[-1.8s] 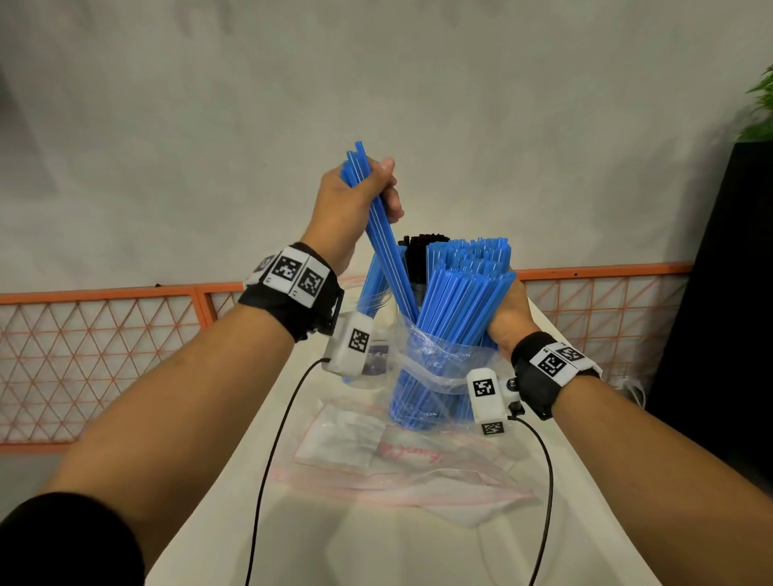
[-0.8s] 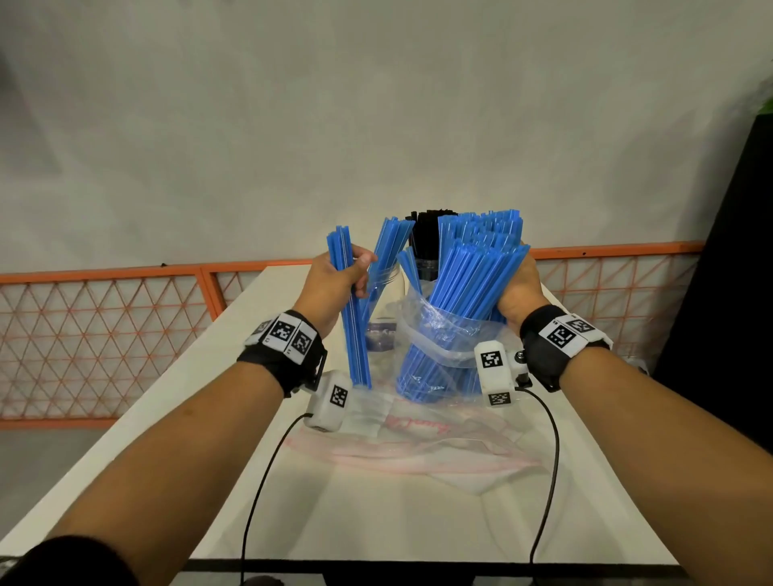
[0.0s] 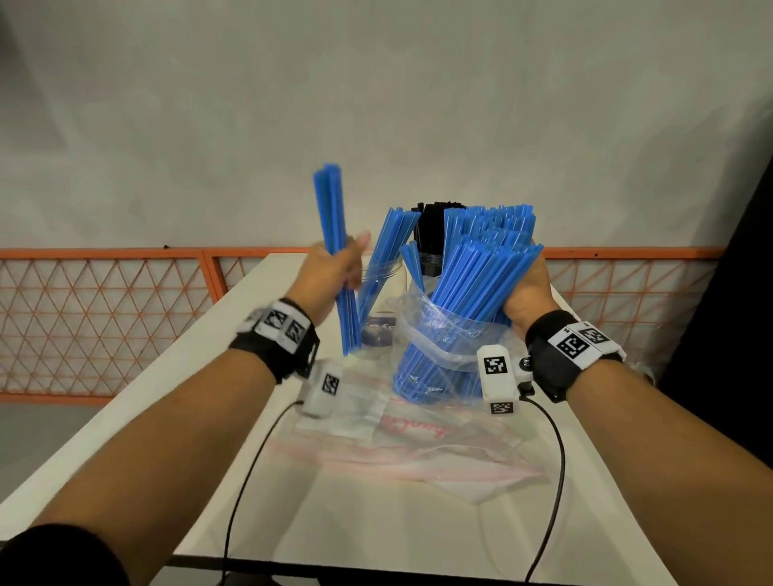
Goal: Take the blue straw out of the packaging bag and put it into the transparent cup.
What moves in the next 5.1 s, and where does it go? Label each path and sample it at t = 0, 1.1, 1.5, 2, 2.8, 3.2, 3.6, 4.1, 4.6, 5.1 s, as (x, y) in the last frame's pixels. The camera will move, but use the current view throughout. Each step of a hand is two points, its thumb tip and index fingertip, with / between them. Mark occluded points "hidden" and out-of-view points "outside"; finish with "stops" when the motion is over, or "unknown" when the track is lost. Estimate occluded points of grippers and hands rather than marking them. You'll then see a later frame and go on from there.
bunch of blue straws: (339, 260) (377, 270) (381, 271) hidden hidden hidden hidden hidden hidden hidden
bunch of blue straws: hidden hidden hidden hidden (434, 264) (437, 284) (424, 247) (390, 157) (356, 252) (351, 307)
left hand: (369, 231)/(353, 262) (386, 184)/(407, 214) (375, 184)/(393, 210) (436, 271)/(420, 243) (468, 217)/(450, 222) (465, 253)/(458, 246) (439, 183)/(439, 193) (386, 66)/(392, 77) (372, 181)/(373, 184) (376, 268)/(363, 285)
right hand: (494, 236)/(483, 245) (498, 239)/(486, 246) (502, 238)/(494, 246) (506, 237)/(493, 244) (498, 236)/(488, 243) (503, 236)/(490, 247) (509, 237)/(500, 248) (506, 237)/(503, 246) (514, 230)/(508, 248) (517, 235)/(506, 252)

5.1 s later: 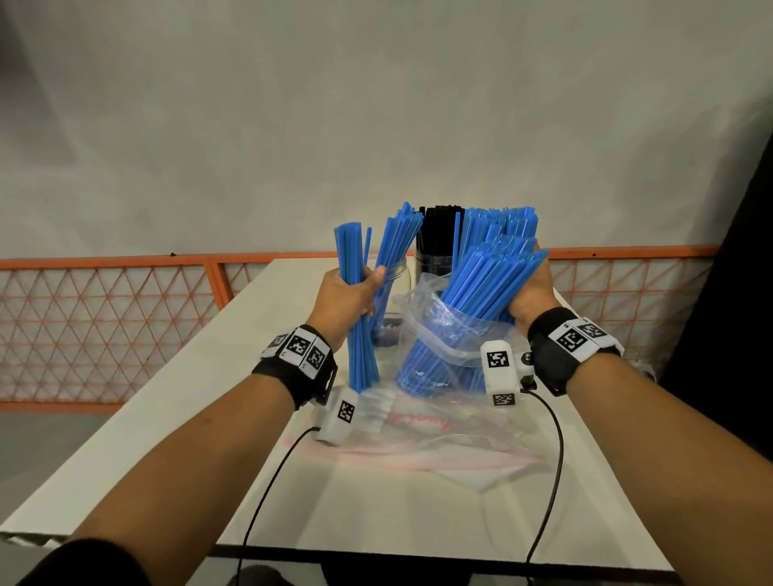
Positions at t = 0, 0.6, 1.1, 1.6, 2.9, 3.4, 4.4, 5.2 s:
bunch of blue straws: (358, 307) (329, 230) (356, 199) (365, 266) (381, 276) (381, 252) (375, 278) hidden
left hand: (380, 269)/(368, 285) (361, 210)/(354, 237) (382, 190)/(371, 201) (381, 202)/(374, 197) (420, 248)/(375, 190) (405, 220)/(385, 201) (343, 188)/(363, 197) (474, 251)/(470, 229)
right hand: (515, 236)/(505, 252) (514, 239)/(506, 251) (516, 240)/(502, 251) (506, 240)/(491, 246) (515, 238)/(501, 249) (512, 239)/(500, 251) (514, 237)/(500, 249) (501, 244)/(488, 255)

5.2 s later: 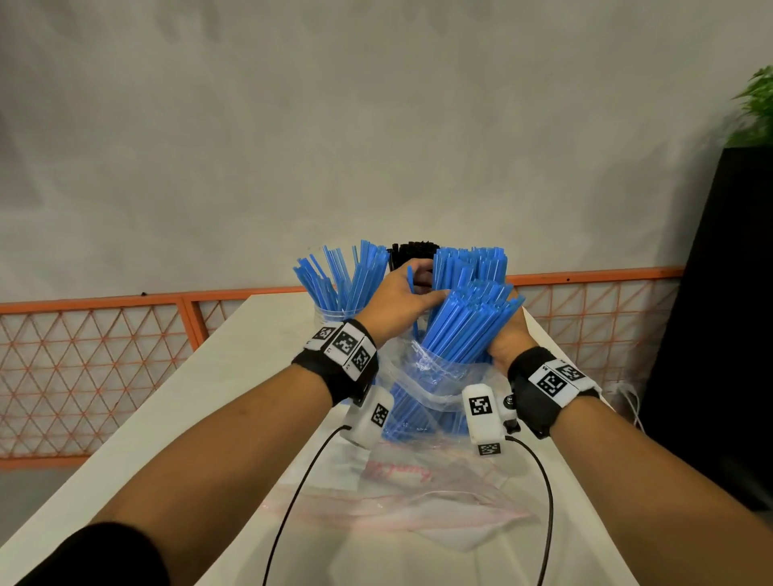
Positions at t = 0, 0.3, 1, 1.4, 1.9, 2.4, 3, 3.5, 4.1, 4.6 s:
bunch of blue straws: hidden (423, 320) (418, 322) (408, 306) (392, 253) (384, 227) (352, 210) (328, 345) (318, 348) (257, 177)
left hand: (446, 292)/(441, 269) (448, 293)/(442, 282) (439, 300)/(437, 292) (419, 254)/(419, 258) (380, 198)/(391, 192) (374, 163)/(382, 160) (349, 144)/(360, 140) (344, 287)/(348, 293) (342, 310)/(323, 330) (290, 148)/(279, 179)
right hand: (472, 283)/(460, 294) (466, 290)/(462, 294) (471, 283)/(462, 289) (475, 284)/(463, 290) (482, 281)/(471, 294) (483, 282)/(473, 293) (481, 282)/(473, 294) (479, 281)/(473, 296) (475, 297)/(462, 299) (478, 298)/(465, 295)

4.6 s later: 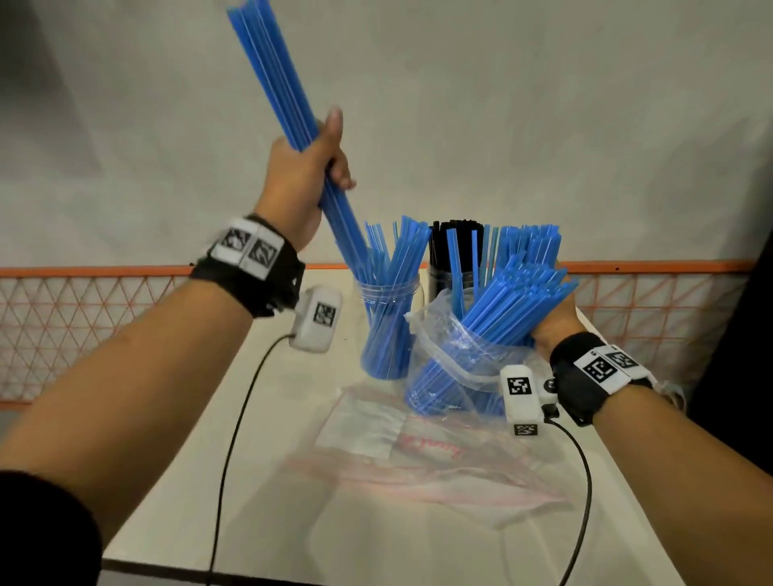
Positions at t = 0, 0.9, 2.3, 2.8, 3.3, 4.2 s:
bunch of blue straws: (308, 143) (383, 253) (401, 293) (403, 294) (402, 296) hidden
clear bag of blue straws: (467, 342) (471, 343) hidden hidden (471, 345) (485, 348)
left hand: (341, 113)/(328, 146) (400, 199)/(394, 208) (437, 272)/(390, 209) (435, 265)/(404, 236) (401, 271)/(382, 225) (501, 277)/(493, 263)

